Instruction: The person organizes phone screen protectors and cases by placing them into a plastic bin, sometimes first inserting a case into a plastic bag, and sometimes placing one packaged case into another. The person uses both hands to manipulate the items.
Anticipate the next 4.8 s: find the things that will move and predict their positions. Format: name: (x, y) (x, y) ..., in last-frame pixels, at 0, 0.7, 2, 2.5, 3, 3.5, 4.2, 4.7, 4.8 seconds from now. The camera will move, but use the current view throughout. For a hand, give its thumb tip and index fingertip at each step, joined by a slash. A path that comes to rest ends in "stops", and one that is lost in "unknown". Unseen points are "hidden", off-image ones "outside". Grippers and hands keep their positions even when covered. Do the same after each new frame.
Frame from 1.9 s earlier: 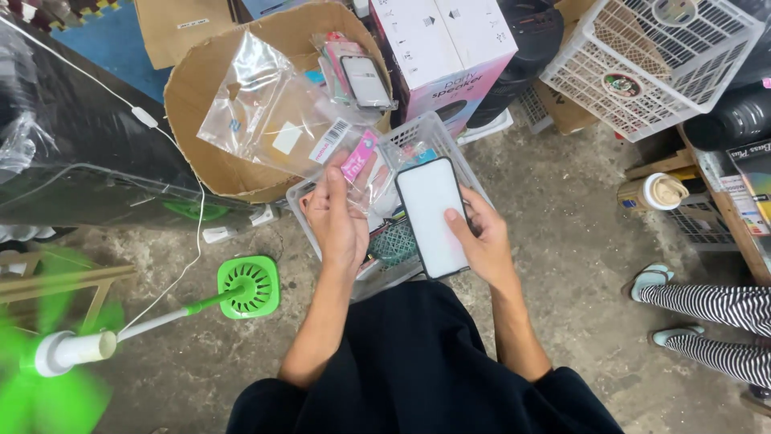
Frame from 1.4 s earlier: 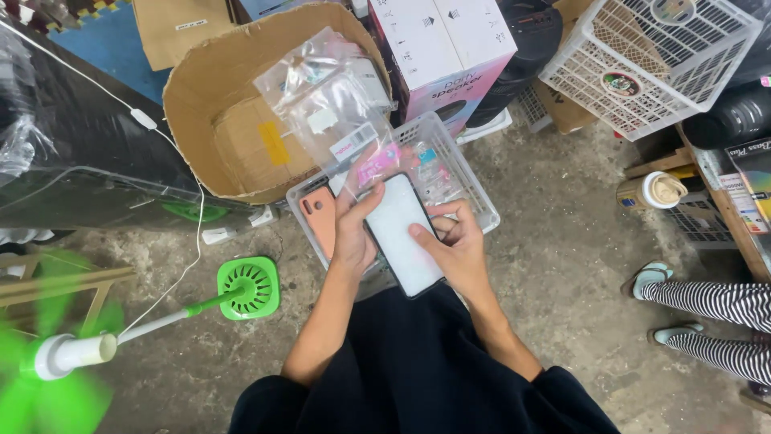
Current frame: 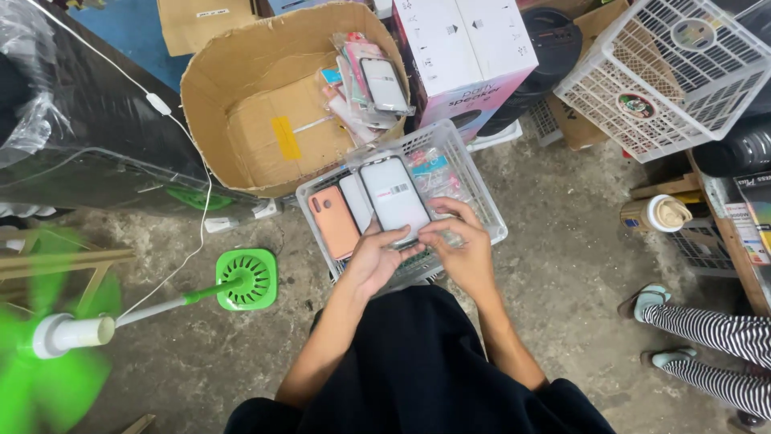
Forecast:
black-rimmed phone case: (394, 199) (383, 166) (379, 80) stops
clear bag with barcode label: (392, 193) (379, 158) (378, 79) stops
clear phone case with white insert: hidden hidden hidden hidden (366, 256) (385, 236) (374, 236) (403, 216) (411, 206)
clear bag with pink hanger: hidden hidden hidden hidden hidden (436, 195) (434, 186) (440, 206) (440, 211)
green patterned phone case: (400, 245) (400, 245) (370, 234) (375, 236) (359, 227) (403, 251) stops
left hand: (405, 230)/(403, 206) (388, 218)/(380, 194) (336, 242)/(336, 225) (333, 253)/(334, 237) (342, 250)/(343, 236) (382, 245)/(380, 236) (370, 240)/(369, 235) (390, 215)/(404, 209) (397, 205)/(413, 202)
right hand: (420, 241)/(422, 230) (407, 204)/(403, 198) (372, 253)/(366, 248) (369, 267)/(365, 259) (375, 245)/(374, 240) (432, 215)/(439, 201) (436, 194)/(448, 173) (432, 224)/(447, 194) (432, 235)/(438, 205)

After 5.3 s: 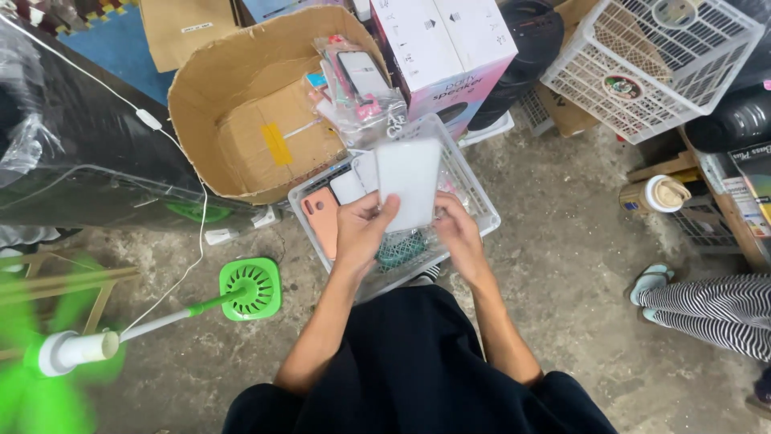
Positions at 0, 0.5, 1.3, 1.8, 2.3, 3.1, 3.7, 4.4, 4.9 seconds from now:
clear phone case with white insert: (407, 184) (411, 201) (393, 211) (404, 197) (408, 197) (408, 201) (397, 212) (431, 189) (414, 203)
clear bag with pink hanger: (383, 130) (300, 121) (325, 137) (340, 146) (344, 158) (346, 158) (347, 159) (336, 169) (350, 164)
left hand: (393, 196)/(401, 192) (358, 182)/(329, 144) (345, 172)/(316, 143) (353, 179)/(313, 149) (353, 178)/(335, 155) (363, 178)/(345, 152) (338, 176)/(318, 144) (350, 174)/(342, 151) (350, 179)/(335, 153)
right hand: (438, 218)/(423, 207) (439, 225)/(437, 204) (421, 238)/(418, 212) (430, 225)/(436, 202) (431, 226)/(435, 204) (430, 230)/(445, 192) (426, 235)/(428, 198) (456, 224)/(475, 193) (439, 228)/(449, 196)

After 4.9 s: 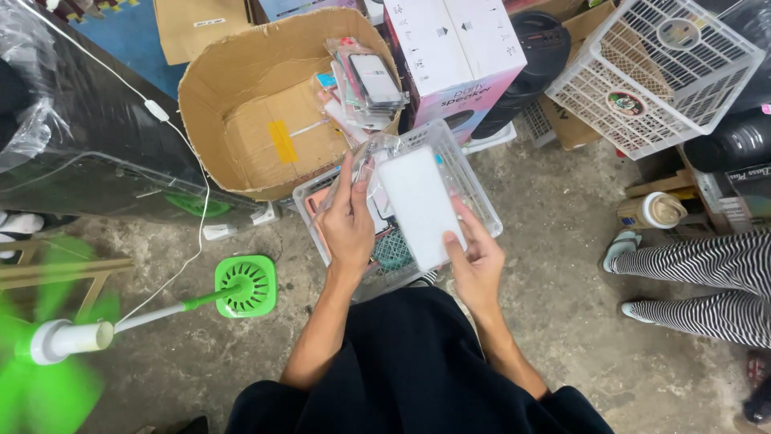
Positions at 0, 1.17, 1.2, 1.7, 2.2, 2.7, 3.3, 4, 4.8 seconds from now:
clear phone case with white insert: (423, 207) (411, 221) (409, 223) (394, 231) (394, 236) (394, 235) (405, 242) (405, 239) (393, 234)
clear bag with pink hanger: (361, 166) (358, 177) (358, 177) (312, 133) (312, 134) (308, 125) (337, 149) (362, 158) (335, 147)
left hand: (361, 181)/(348, 155) (373, 179)/(306, 147) (373, 178)/(297, 148) (373, 194)/(309, 155) (368, 178)/(368, 143) (376, 192)/(394, 157) (378, 219)/(409, 178) (355, 212)/(397, 169) (325, 204)/(374, 151)
right hand: (446, 233)/(458, 202) (436, 246)/(437, 209) (435, 249)/(435, 211) (415, 257)/(419, 218) (418, 258)/(419, 221) (422, 256)/(421, 220) (432, 254)/(426, 223) (435, 248)/(432, 218) (420, 250)/(419, 218)

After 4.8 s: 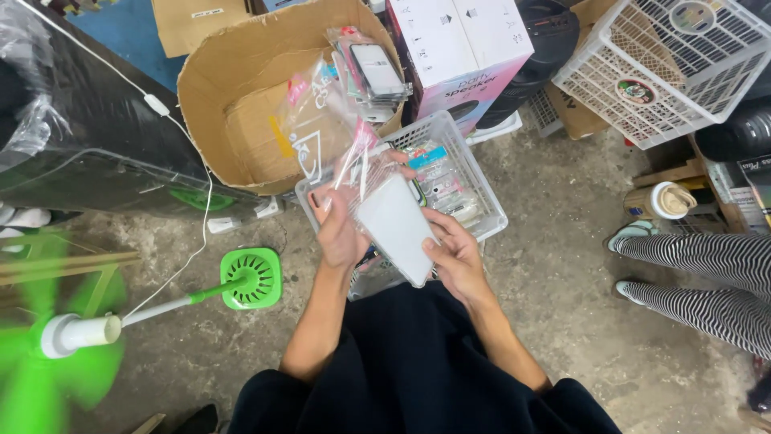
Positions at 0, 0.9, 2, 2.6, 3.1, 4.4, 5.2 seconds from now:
clear phone case with white insert: (396, 228) (398, 232) (395, 238) (401, 235) (378, 228) (317, 157) (334, 152)
clear bag with pink hanger: (337, 139) (369, 150) (302, 150) (314, 167) (312, 174) (305, 147) (324, 142)
left hand: (328, 198)/(378, 142) (390, 216)/(414, 186) (358, 200)/(323, 126) (312, 189)/(318, 125) (317, 189)/(342, 146) (355, 207)/(384, 158) (369, 190)/(375, 180)
right hand: (424, 243)/(423, 211) (422, 249)/(427, 213) (420, 251)/(415, 223) (426, 241)/(425, 222) (418, 271)/(429, 212) (390, 234)/(392, 204) (415, 201)/(412, 198)

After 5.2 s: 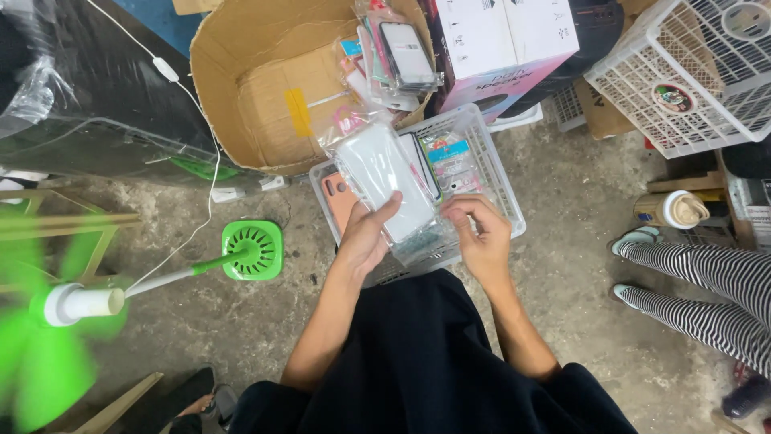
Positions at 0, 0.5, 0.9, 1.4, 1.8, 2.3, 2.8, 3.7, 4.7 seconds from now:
clear phone case with white insert: (383, 181) (387, 151) (379, 111) (405, 43) (430, 33) stops
clear bag with pink hanger: (383, 183) (384, 148) (376, 103) (402, 37) (429, 30) stops
pink-rimmed phone case: hidden hidden hidden hidden hidden hidden (371, 252) (386, 247) (465, 186)
green patterned phone case: (418, 245) (418, 245) (418, 245) (418, 245) (418, 245) (418, 245) (418, 245) (404, 216) (451, 223)
left hand: (397, 196)/(403, 183) (404, 211)/(400, 186) (390, 187)/(382, 165) (372, 185)/(375, 165) (353, 207)/(356, 188) (351, 235)/(356, 221) (355, 252)/(359, 237) (368, 248)/(364, 231) (399, 218)/(403, 211)
right hand: (445, 213)/(443, 210) (414, 215)/(423, 190) (408, 178)/(410, 167) (436, 94)/(440, 81) (436, 134)/(432, 129) (387, 260)/(379, 249) (375, 253)/(374, 245) (399, 246)/(395, 237) (476, 190)/(480, 182)

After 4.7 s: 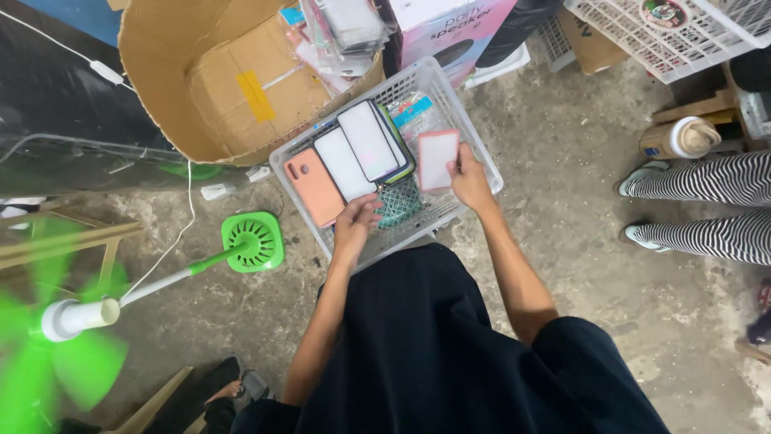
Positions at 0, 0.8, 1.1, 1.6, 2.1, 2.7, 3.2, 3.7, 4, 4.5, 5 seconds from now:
pink-rimmed phone case: (437, 160) (457, 190) (426, 192) (406, 190) (393, 200) (388, 210) (396, 201) (378, 208) (357, 189) (369, 165) (360, 181)
clear bag with blue header: (419, 124) (325, 87) (294, 88) (287, 79) (298, 91) (296, 73) (317, 113) (294, 144) (317, 146) (367, 159) (362, 176)
left hand: (370, 205)/(375, 196) (393, 149)/(394, 131) (354, 145)/(371, 127) (354, 144)/(361, 118) (376, 150)/(367, 131) (347, 168)/(354, 120) (364, 184)/(387, 146) (346, 186)/(367, 139) (336, 187)/(374, 147) (382, 202)/(394, 185) (369, 205)/(328, 157)
right hand: (448, 163)/(452, 153) (475, 195)/(486, 164) (448, 194)/(459, 160) (422, 195)/(438, 164) (412, 200)/(415, 168) (411, 203)/(412, 186) (420, 196)/(439, 171) (401, 226)/(413, 172) (394, 233)/(412, 176) (403, 225)/(398, 203) (403, 234)/(389, 217)

